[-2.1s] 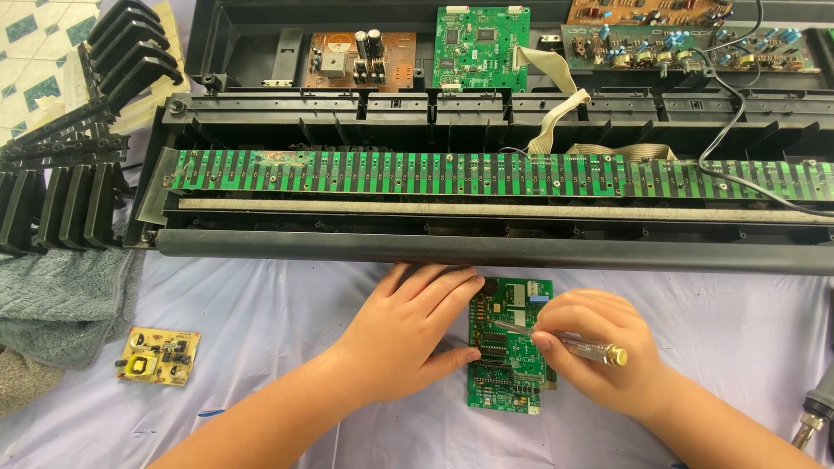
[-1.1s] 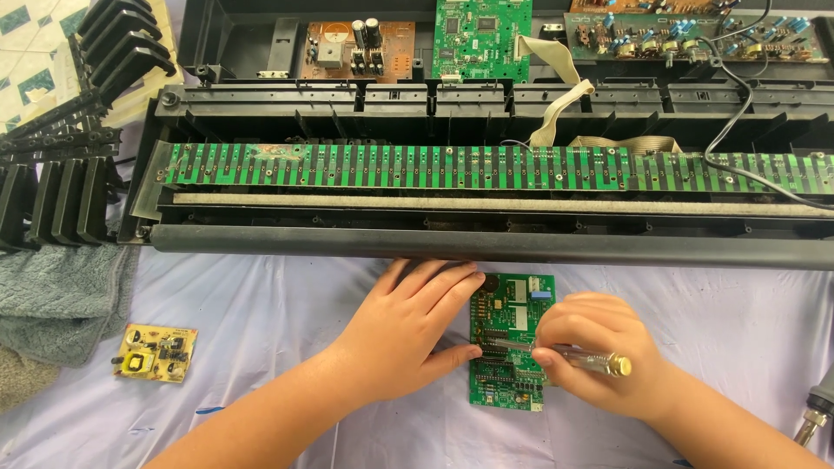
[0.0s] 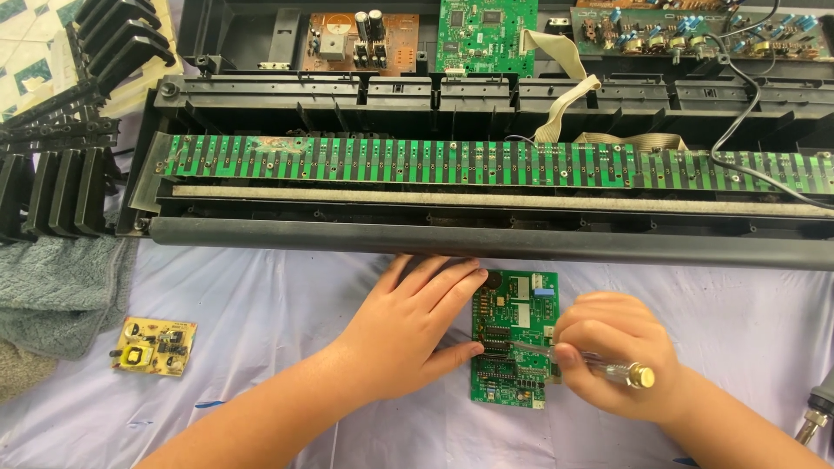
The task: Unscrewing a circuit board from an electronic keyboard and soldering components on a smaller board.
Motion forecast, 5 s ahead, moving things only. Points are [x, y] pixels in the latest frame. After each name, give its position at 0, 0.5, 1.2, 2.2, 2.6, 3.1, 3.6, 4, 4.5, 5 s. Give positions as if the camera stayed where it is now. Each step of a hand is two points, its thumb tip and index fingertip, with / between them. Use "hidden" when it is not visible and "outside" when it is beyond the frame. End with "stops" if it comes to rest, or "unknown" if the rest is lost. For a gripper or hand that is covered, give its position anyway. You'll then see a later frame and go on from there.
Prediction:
clear tester screwdriver: [581, 361] [577, 382] [566, 384] [558, 411] [558, 409] [571, 410] [579, 411] [598, 393] [595, 397] [569, 407]
right hand: [551, 348]/[569, 360] [544, 378]/[561, 379] [535, 379]/[550, 382] [527, 400]/[541, 403] [526, 402]/[539, 399] [535, 395]/[554, 403] [548, 387]/[566, 407] [564, 377]/[589, 393] [554, 378]/[578, 396] [533, 397]/[555, 403]

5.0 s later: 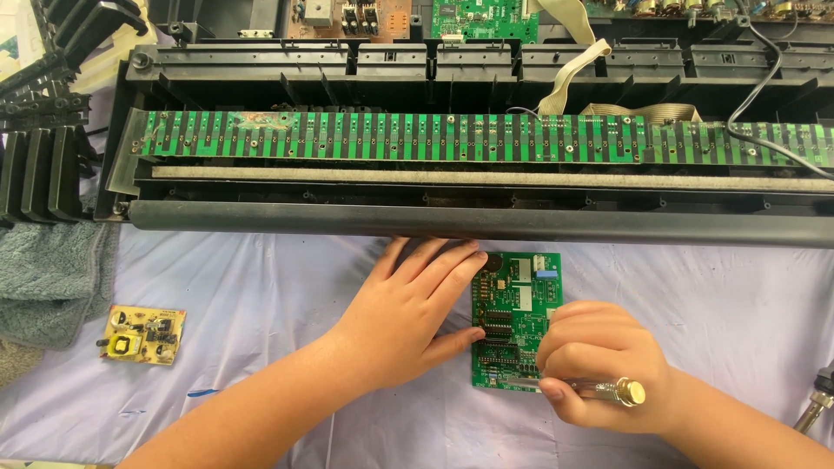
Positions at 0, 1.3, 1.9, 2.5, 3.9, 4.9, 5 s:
green circuit board with blue component: [516, 322] [516, 322] [518, 340] [550, 335] [479, 337] outside outside
clear tester screwdriver: [573, 387] [705, 364] [779, 431] [779, 431] [779, 431] hidden hidden
left hand: [477, 333]/[481, 255] [478, 346]/[472, 261] [473, 338]/[484, 289] [461, 334]/[489, 317] [491, 446]/[462, 251] [460, 295]/[464, 334] [466, 323]/[435, 354]
right hand: [536, 380]/[559, 386] [746, 315]/[752, 335] [556, 367]/[565, 347] [594, 358]/[592, 367] [501, 407]/[520, 416] [388, 58]/[405, 76] [304, 40]/[340, 49]

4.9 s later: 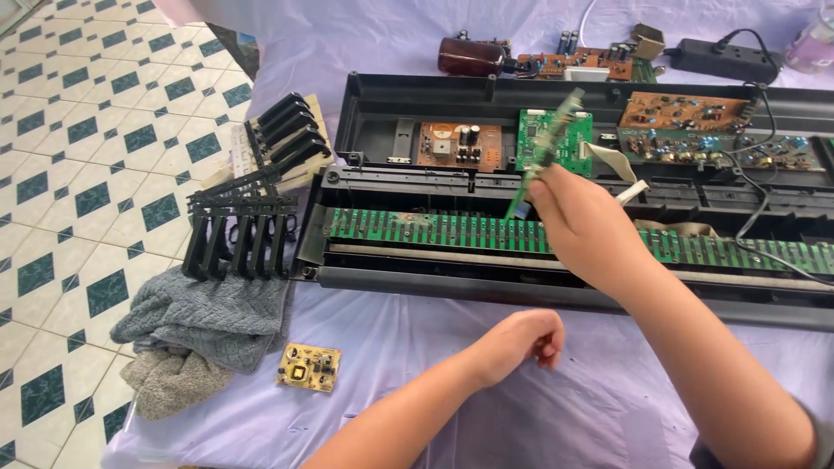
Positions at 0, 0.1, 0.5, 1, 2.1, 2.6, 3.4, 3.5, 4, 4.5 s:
green circuit board with blue component: [547, 150] [490, 137] [385, 103] [379, 133] [375, 134] [377, 129] [387, 130] stops
left hand: [550, 324]/[554, 349] [559, 340]/[539, 358] [550, 351]/[522, 353] [545, 376]/[568, 380] [553, 383]/[567, 392] [547, 377]/[562, 388] [542, 362]/[512, 350] stops
right hand: [538, 191]/[539, 197] [490, 178]/[504, 181] [421, 135]/[414, 129] [417, 148]/[406, 149] [415, 151]/[412, 153] [396, 148]/[418, 146] [463, 166]/[473, 154] stops

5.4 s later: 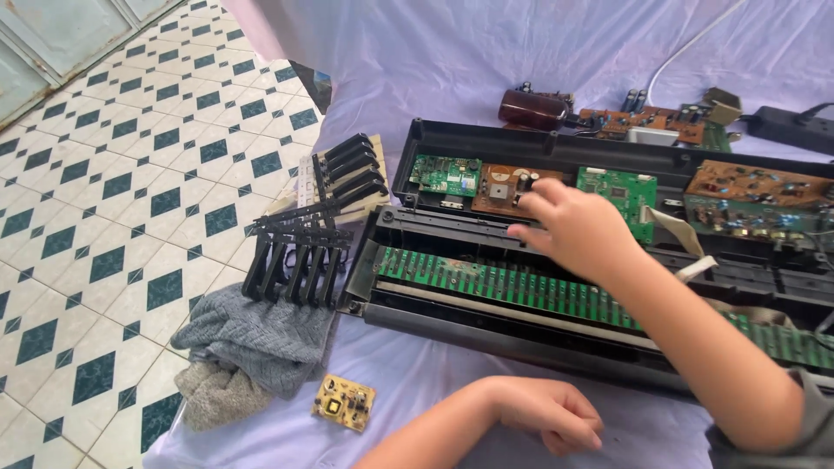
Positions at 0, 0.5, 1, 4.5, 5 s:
small yellow circuit board: [344, 401] [344, 401] [344, 401] [344, 401] [346, 423]
left hand: [592, 443]/[559, 425] [601, 447]/[568, 443] outside outside [374, 427]/[298, 400]
right hand: [515, 229]/[527, 204] outside outside unknown

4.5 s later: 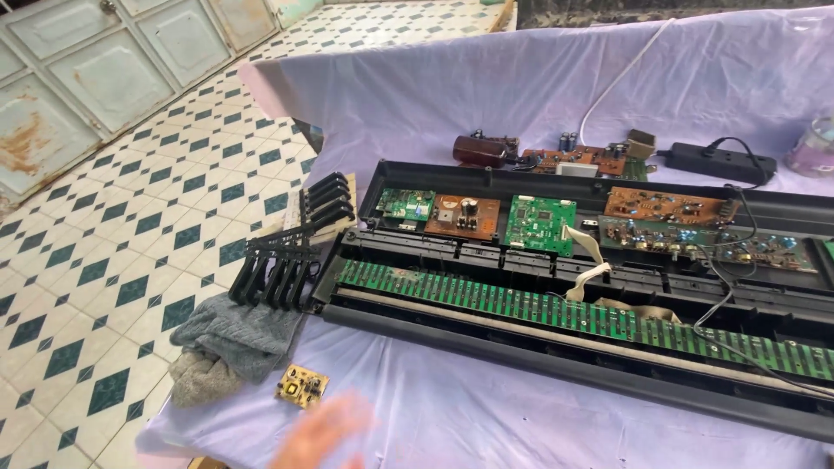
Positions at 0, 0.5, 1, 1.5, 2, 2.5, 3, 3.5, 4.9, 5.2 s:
small yellow circuit board: [301, 387] [316, 382] [351, 396] [406, 410] [570, 419] [568, 397] [571, 398] [570, 396] [553, 388] [538, 375]
black-handled paintbrush: outside outside outside outside outside outside outside outside [671, 393] [630, 366]
left hand: [361, 454]/[369, 415] [338, 387]/[279, 362] [338, 396]/[336, 387] [367, 431]/[370, 422] [526, 425]/[524, 414] [524, 416]/[543, 399] [523, 415]/[543, 402] [523, 414]/[545, 402] [508, 402]/[531, 389] [496, 396]/[512, 375]

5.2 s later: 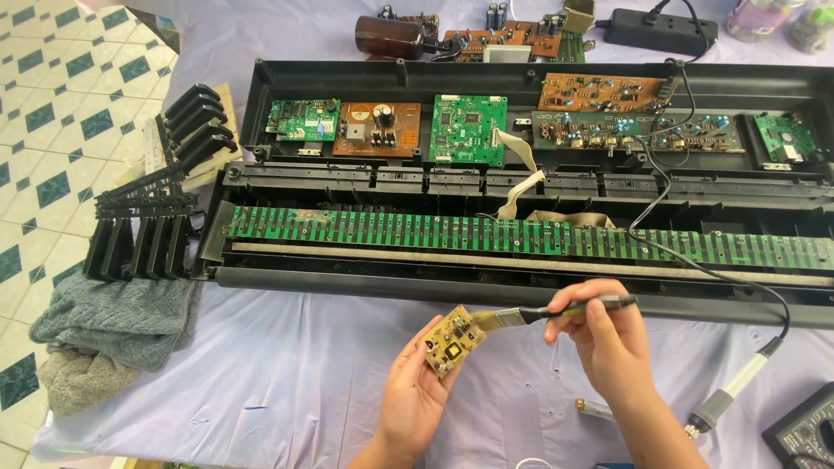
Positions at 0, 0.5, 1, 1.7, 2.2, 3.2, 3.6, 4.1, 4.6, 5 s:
small yellow circuit board: [452, 340] [435, 334] [436, 333] [443, 336] [441, 337] [444, 339] [447, 342] [445, 343] [452, 350] [457, 355]
black-handled paintbrush: [554, 311] [523, 357] [499, 382] [497, 375] [492, 379] [507, 383] [499, 371] [519, 348] [520, 350] [515, 381]
left hand: [422, 346]/[440, 318] [406, 343]/[421, 313] [408, 343]/[423, 312] [436, 367]/[436, 318] [399, 341]/[429, 316] [411, 343]/[434, 317] [416, 340]/[441, 316] [434, 358]/[426, 309] [441, 377]/[428, 310] [446, 381]/[441, 320]
right hand: [592, 305]/[582, 297] [546, 384]/[522, 378] [519, 392]/[507, 399] [517, 406]/[506, 411] [510, 403]/[493, 409] [536, 400]/[519, 416] [519, 396]/[501, 409] [581, 372]/[534, 383] [581, 370]/[537, 377] [541, 384]/[516, 399]

